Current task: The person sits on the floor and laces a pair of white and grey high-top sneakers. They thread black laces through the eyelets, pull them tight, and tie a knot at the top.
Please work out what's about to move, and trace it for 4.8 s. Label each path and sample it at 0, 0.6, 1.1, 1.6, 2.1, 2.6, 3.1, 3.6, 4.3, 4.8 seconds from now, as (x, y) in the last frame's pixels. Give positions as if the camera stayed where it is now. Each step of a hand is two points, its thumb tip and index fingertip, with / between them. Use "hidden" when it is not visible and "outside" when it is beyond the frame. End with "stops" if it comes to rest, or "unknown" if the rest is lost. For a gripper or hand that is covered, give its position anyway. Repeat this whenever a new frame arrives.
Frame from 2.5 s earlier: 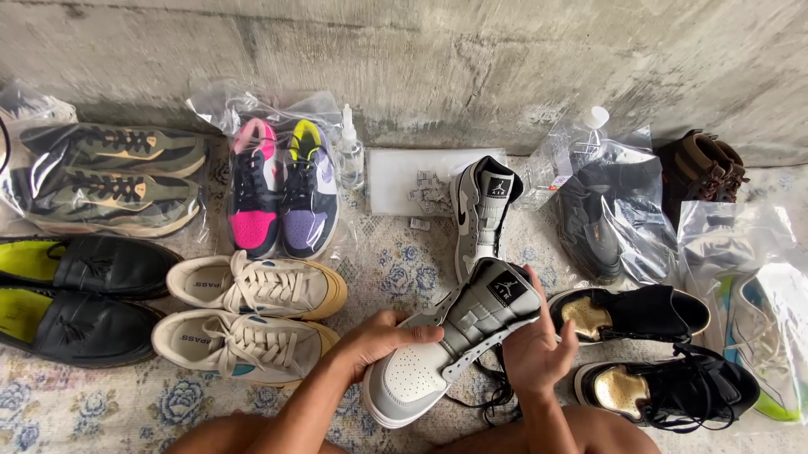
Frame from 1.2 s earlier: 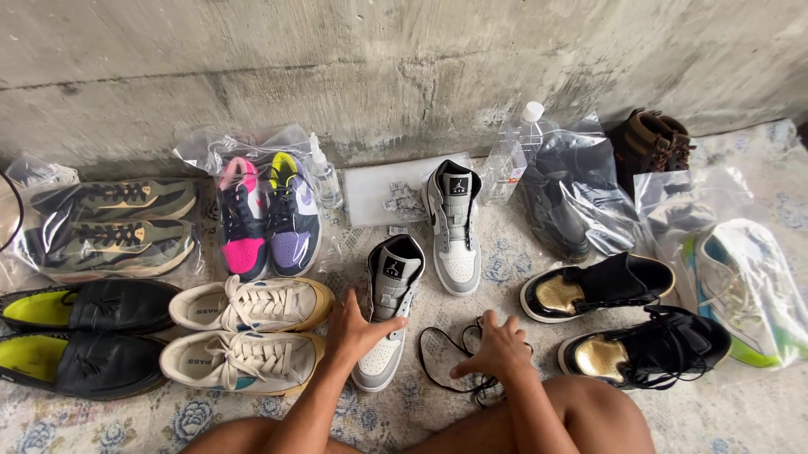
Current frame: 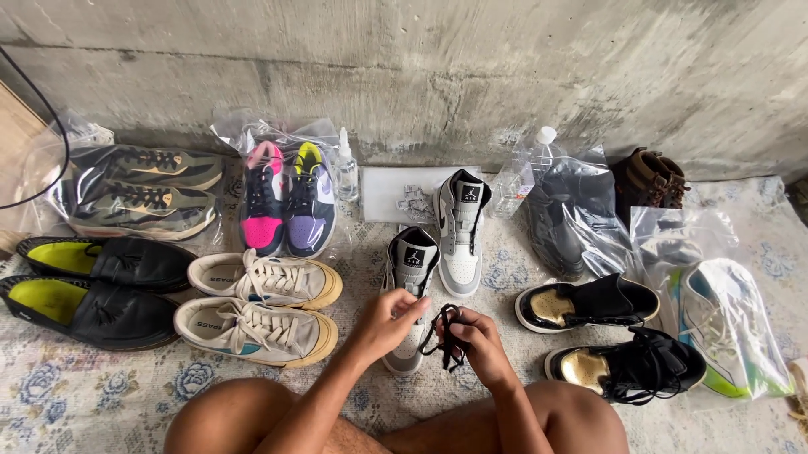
black shoelace: (446, 337) (443, 363) (449, 373) (459, 372) (458, 370) (464, 363) (462, 357) (460, 368) (457, 359) (456, 361)
left hand: (425, 304)/(418, 316) (411, 295)/(414, 303) (445, 332)/(435, 337) (436, 328)/(428, 336) (413, 309)/(411, 324) (432, 326)/(434, 330) (411, 314)/(369, 292) (413, 316)/(396, 305) (410, 314)/(392, 299) (410, 320)/(399, 285)
right hand: (457, 328)/(442, 326) (452, 347)/(453, 360) (454, 328)/(437, 335) (453, 331)/(453, 342) (457, 348)/(460, 354) (442, 329)/(436, 331) (459, 312)/(456, 318) (437, 319)/(433, 326) (448, 310)/(441, 316) (449, 309)/(442, 311)

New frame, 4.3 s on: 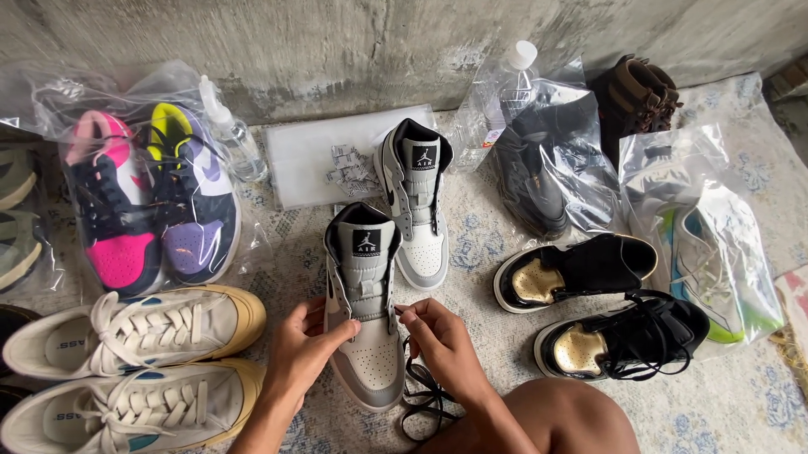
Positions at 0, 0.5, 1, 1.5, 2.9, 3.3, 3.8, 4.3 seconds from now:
white and grey high-top sneaker: (362, 305) (369, 302) (382, 308) (384, 311) (391, 309) (389, 307) (388, 310) (383, 312)
black shoelace: (425, 393) (426, 398) (434, 399) (429, 401) (426, 399) (421, 409) stops
left hand: (356, 332)/(332, 306) (358, 339)/(337, 287) (369, 333)/(350, 295) (369, 323)/(342, 297) (373, 329)/(348, 305) (370, 326)/(349, 306) stops
right hand: (405, 317)/(398, 324) (407, 316)/(399, 316) (422, 309)/(415, 310) (394, 335)/(393, 339) (405, 347)/(415, 354) (391, 345)/(403, 344) (380, 351)/(389, 349) (377, 351)/(387, 344)

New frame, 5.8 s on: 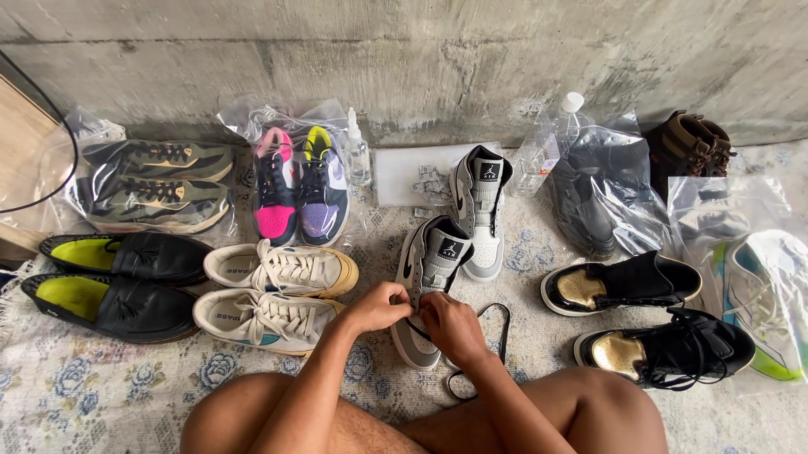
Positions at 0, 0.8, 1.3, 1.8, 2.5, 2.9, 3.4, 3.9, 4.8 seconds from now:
black shoelace: (486, 347) (490, 349) (486, 343) (485, 347) (459, 370) (463, 359) (465, 367) (463, 358) (464, 353)
left hand: (414, 312)/(406, 314) (394, 326)/(395, 315) (376, 318)/(395, 312) (403, 317)/(393, 317) (403, 319)/(393, 316) (404, 317)/(394, 319) (402, 329)/(385, 333) (405, 308)/(399, 322) (407, 304)/(407, 289)
right hand: (425, 313)/(423, 307) (424, 316)/(423, 311) (419, 318)/(422, 314) (418, 318)/(418, 316) (439, 325)/(436, 325) (469, 330)/(467, 333) (437, 333)/(443, 324) (439, 325)/(443, 325) (430, 312)/(419, 318)

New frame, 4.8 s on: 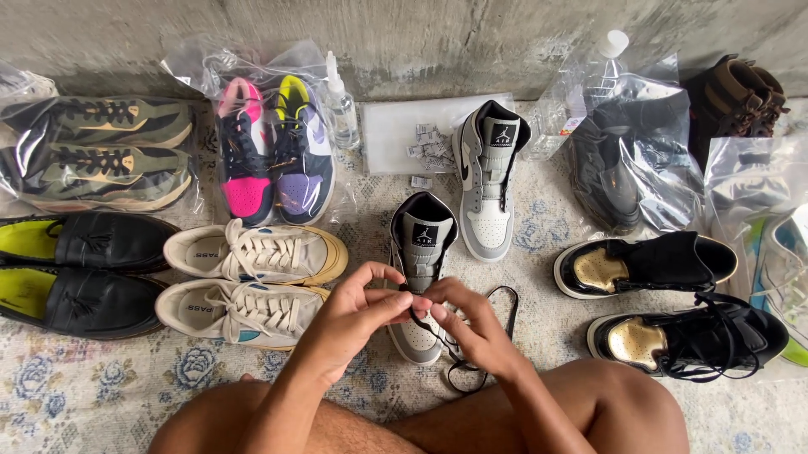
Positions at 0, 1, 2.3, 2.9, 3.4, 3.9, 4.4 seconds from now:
black shoelace: (473, 359) (475, 343) (491, 332) (492, 331) (497, 324) (495, 330) (473, 350)
left hand: (405, 304)/(405, 283) (399, 315)/(403, 299) (394, 303)/(395, 305) (399, 298)/(391, 302) (404, 298)/(395, 296) (396, 305)/(412, 293) (380, 313)/(380, 315)
right hand: (432, 310)/(419, 314) (506, 315)/(507, 343) (417, 307)/(410, 298) (414, 302)/(418, 302) (418, 318)/(431, 317) (415, 325)/(419, 323) (447, 320)/(453, 326)

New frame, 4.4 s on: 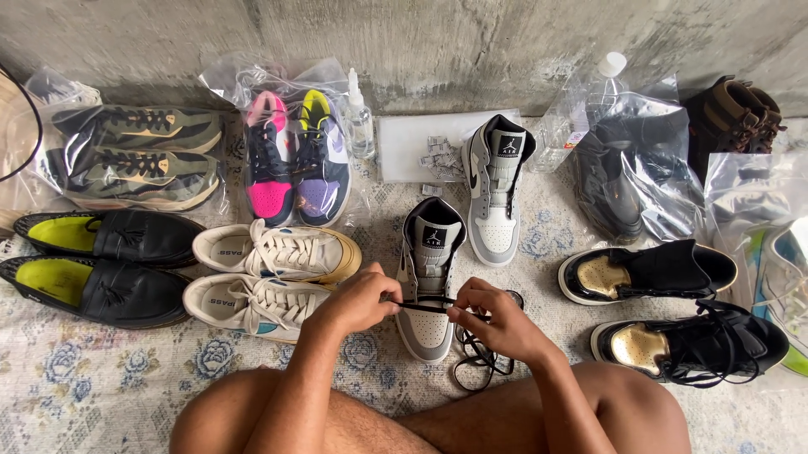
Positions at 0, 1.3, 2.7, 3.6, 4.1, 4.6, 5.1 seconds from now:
black shoelace: (477, 347) (476, 339) (405, 318) (385, 328) (426, 319) (369, 330) (350, 311)
left hand: (391, 311)/(390, 312) (402, 308)/(398, 313) (309, 332)/(296, 344) (297, 346)/(290, 355) (445, 330)/(444, 327) (317, 346)/(301, 357) (449, 335)/(436, 339)
right hand: (453, 317)/(459, 323) (448, 319)/(449, 331) (487, 317)/(490, 331) (483, 328)/(483, 341) (458, 326)/(461, 337) (485, 323)/(481, 338) (459, 334)/(452, 339)

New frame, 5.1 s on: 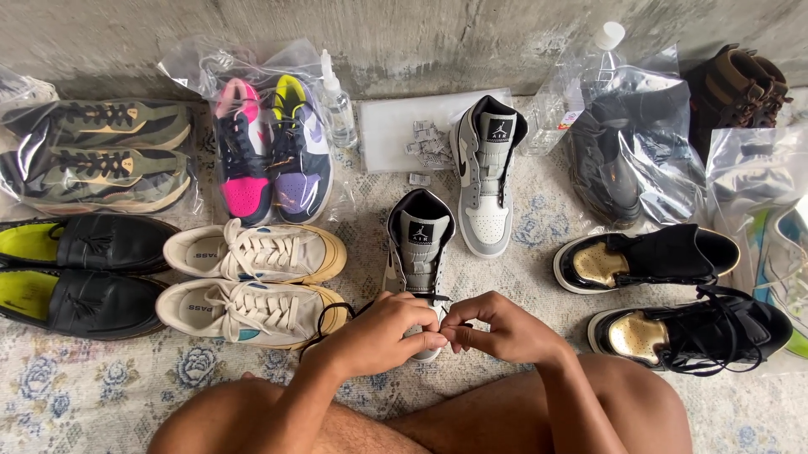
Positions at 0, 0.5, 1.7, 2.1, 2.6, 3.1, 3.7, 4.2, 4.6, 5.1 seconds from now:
black shoelace: (333, 320) (386, 348) (356, 361) (353, 362) (335, 333) (328, 336) (329, 337) (328, 340) stops
left hand: (442, 343)/(427, 347) (379, 366)/(365, 377) (424, 320)/(421, 332) (428, 327)/(426, 334) (426, 300)/(430, 286) (406, 286)/(400, 295) (410, 286)/(412, 295) (428, 303)/(433, 293) (433, 305)/(433, 294) (432, 301)/(433, 301)
right hand: (452, 341)/(445, 346) (471, 331)/(477, 338) (469, 310)/(462, 285) (444, 331)/(436, 315) (472, 315)/(463, 299) (461, 317)/(458, 305) (453, 300)/(457, 296) (452, 305)/(455, 304) (450, 303)/(453, 298) (446, 309)/(448, 301)

